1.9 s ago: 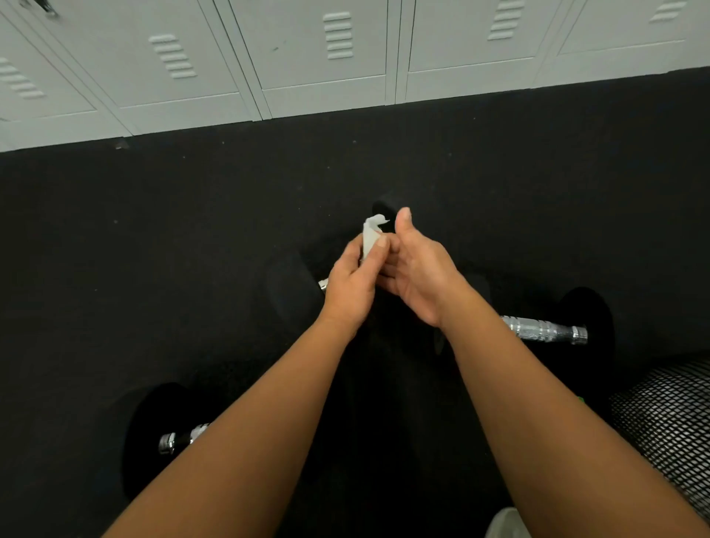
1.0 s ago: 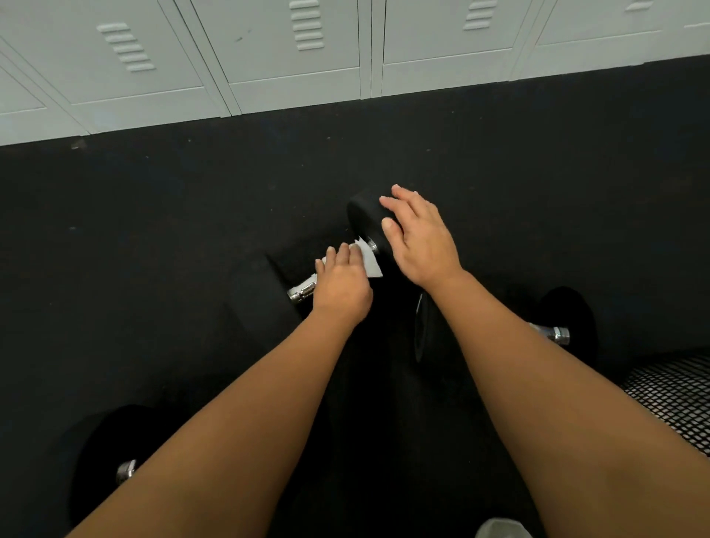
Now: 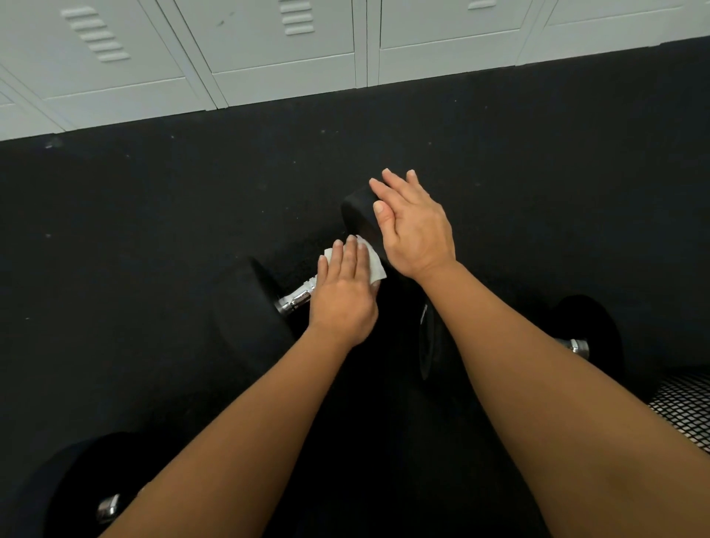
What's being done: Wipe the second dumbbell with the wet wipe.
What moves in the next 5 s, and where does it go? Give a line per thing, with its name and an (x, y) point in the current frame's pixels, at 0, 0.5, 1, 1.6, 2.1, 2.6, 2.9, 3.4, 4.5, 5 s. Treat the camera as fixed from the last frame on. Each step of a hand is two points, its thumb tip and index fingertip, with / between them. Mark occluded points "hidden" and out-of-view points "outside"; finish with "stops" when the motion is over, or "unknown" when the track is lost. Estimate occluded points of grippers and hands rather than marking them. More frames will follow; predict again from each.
white wet wipe: (364, 260) (354, 261) (349, 252) (342, 249) (340, 251) (350, 247) (354, 252) (358, 252) (350, 251) (349, 254)
left hand: (373, 276)/(356, 240) (365, 283)/(354, 251) (351, 272)/(337, 240) (349, 276)/(344, 234) (353, 280)/(351, 240) (357, 274)/(348, 234) (356, 278)/(353, 236) (357, 278)/(355, 239) (348, 254)/(342, 255) (344, 257)/(341, 260)
right hand: (381, 199)/(376, 178) (378, 196)/(373, 176) (372, 185)/(366, 167) (354, 163)/(351, 158) (356, 167)/(352, 159) (360, 170)/(354, 161) (365, 173)/(359, 163) (370, 179)/(362, 166) (379, 190)/(369, 174) (382, 193)/(371, 176)

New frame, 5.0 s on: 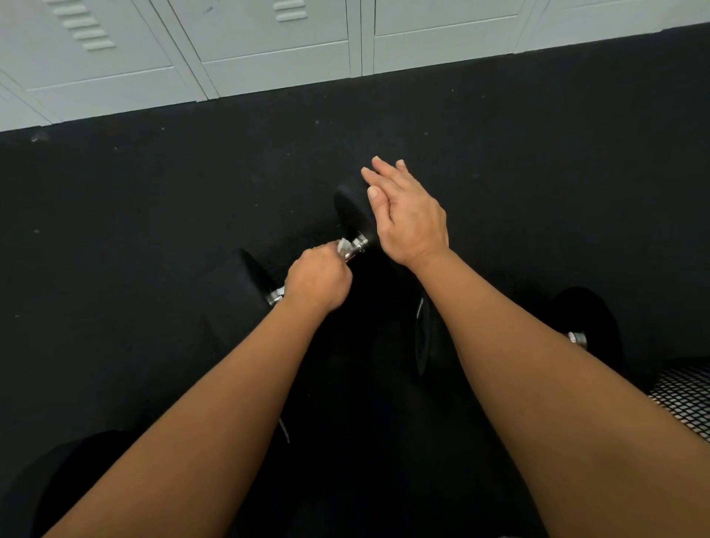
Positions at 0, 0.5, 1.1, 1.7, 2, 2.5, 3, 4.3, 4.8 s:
left hand: (339, 251)/(335, 254) (346, 262)/(344, 242) (354, 278)/(346, 239) (356, 286)/(361, 244) (350, 289)/(341, 247) (355, 275)/(349, 237) (362, 278)/(357, 237) (363, 270)/(348, 235) (373, 283)/(344, 242)

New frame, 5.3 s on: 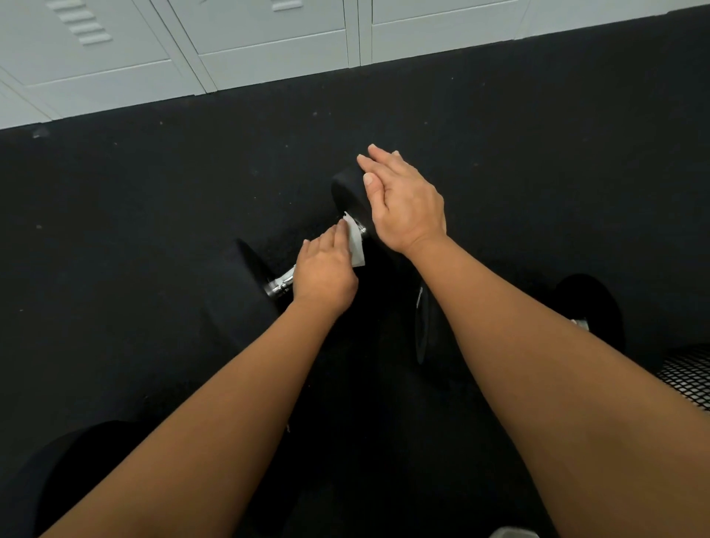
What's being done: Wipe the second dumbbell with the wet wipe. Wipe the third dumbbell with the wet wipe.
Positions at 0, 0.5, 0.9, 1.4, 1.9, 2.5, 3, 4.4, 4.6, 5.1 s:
white wet wipe: (353, 241) (352, 236) (349, 233) (349, 228) (348, 233) (364, 271) (355, 276) (514, 295) (539, 278) (486, 323)
left hand: (345, 258)/(339, 217) (344, 262)/(336, 231) (341, 251)/(333, 229) (341, 252)/(335, 206) (348, 256)/(349, 210) (355, 252)/(365, 251) (338, 262)/(348, 252) (481, 289)/(476, 265) (472, 292)/(471, 268) (473, 282)/(468, 262)
right hand: (372, 171)/(362, 155) (370, 169)/(360, 154) (360, 160)/(351, 147) (353, 153)/(345, 143) (355, 155)/(348, 145) (357, 162)/(354, 149) (369, 181)/(376, 158) (544, 280)/(524, 277) (545, 288)/(546, 261) (486, 351)/(481, 307)

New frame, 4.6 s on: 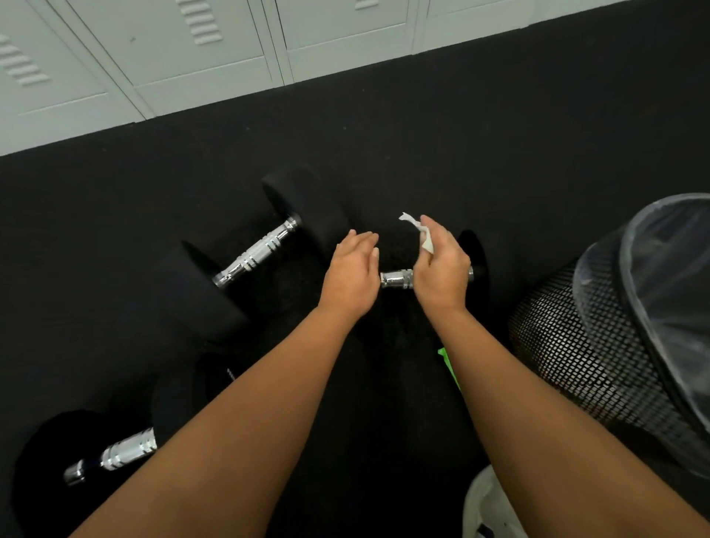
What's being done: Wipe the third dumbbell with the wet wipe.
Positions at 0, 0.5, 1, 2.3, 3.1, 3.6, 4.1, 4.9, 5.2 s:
white wet wipe: (420, 232) (395, 277) (394, 274) (394, 273) (395, 273) (396, 273) (402, 283) (398, 281) (399, 273)
right hand: (424, 238)/(424, 219) (398, 300)/(390, 266) (392, 299)/(389, 259) (392, 297)/(381, 267) (386, 275)/(383, 279) (391, 308)/(382, 271) (418, 318)/(396, 285) (406, 318)/(393, 283) (406, 303)/(402, 271)

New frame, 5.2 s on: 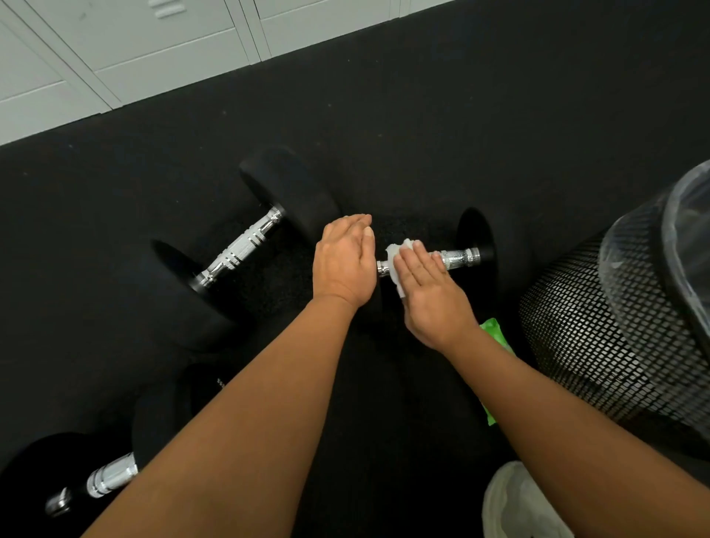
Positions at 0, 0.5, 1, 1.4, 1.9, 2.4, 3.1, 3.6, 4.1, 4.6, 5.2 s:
white wet wipe: (398, 263) (383, 266) (385, 262) (384, 262) (389, 258) (394, 259) (396, 268) (394, 265) (423, 247) (427, 221) (451, 249)
left hand: (365, 229)/(366, 218) (365, 230)/(366, 219) (366, 228)/(368, 217) (366, 229)/(367, 217) (366, 228)/(367, 217) (366, 229)/(366, 217) (366, 229)/(366, 218) (367, 228)/(367, 215) (386, 227)/(373, 210) (419, 234)/(412, 227) (415, 234)/(430, 231)
right hand: (408, 295)/(402, 260) (389, 268)/(384, 267) (380, 257)/(381, 266) (387, 263)/(383, 265) (388, 254)/(386, 268) (391, 283)/(385, 256) (406, 318)/(385, 274) (414, 308)/(388, 271) (434, 247)/(431, 224) (441, 223)/(442, 212) (482, 231)/(469, 234)

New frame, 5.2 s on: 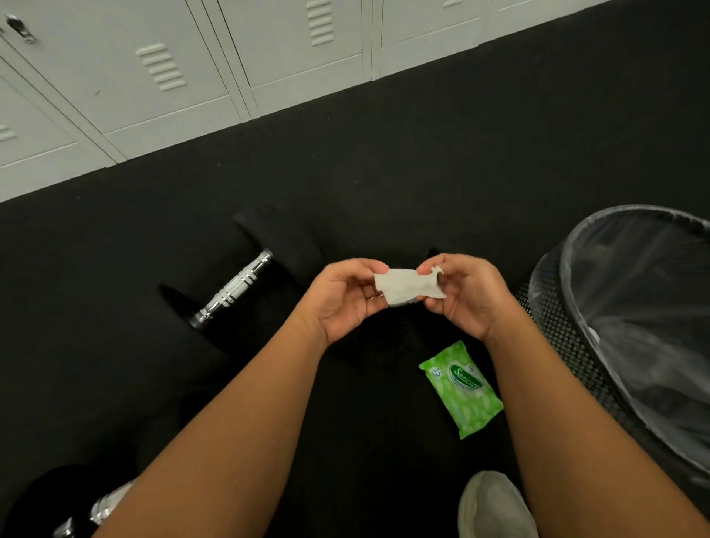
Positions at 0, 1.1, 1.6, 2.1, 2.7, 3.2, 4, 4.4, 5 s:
white wet wipe: (408, 285) (402, 281) (416, 283) (408, 288) (411, 293) (419, 289) (430, 277) hidden hidden
left hand: (378, 274)/(390, 271) (394, 310)/(412, 275) (404, 306)/(412, 270) (401, 312)/(399, 279) (404, 318)/(408, 285) (422, 307)/(412, 277) (436, 277)/(422, 259) (419, 296)/(422, 270) (440, 291)/(431, 266)
right hand: (433, 269)/(422, 273) (441, 257)/(449, 250) (440, 259)/(450, 249) (440, 260)/(450, 249) (452, 249)/(447, 248) (454, 252)/(445, 239) (453, 251)/(445, 239) (453, 251)/(445, 240) (453, 243)/(445, 236)

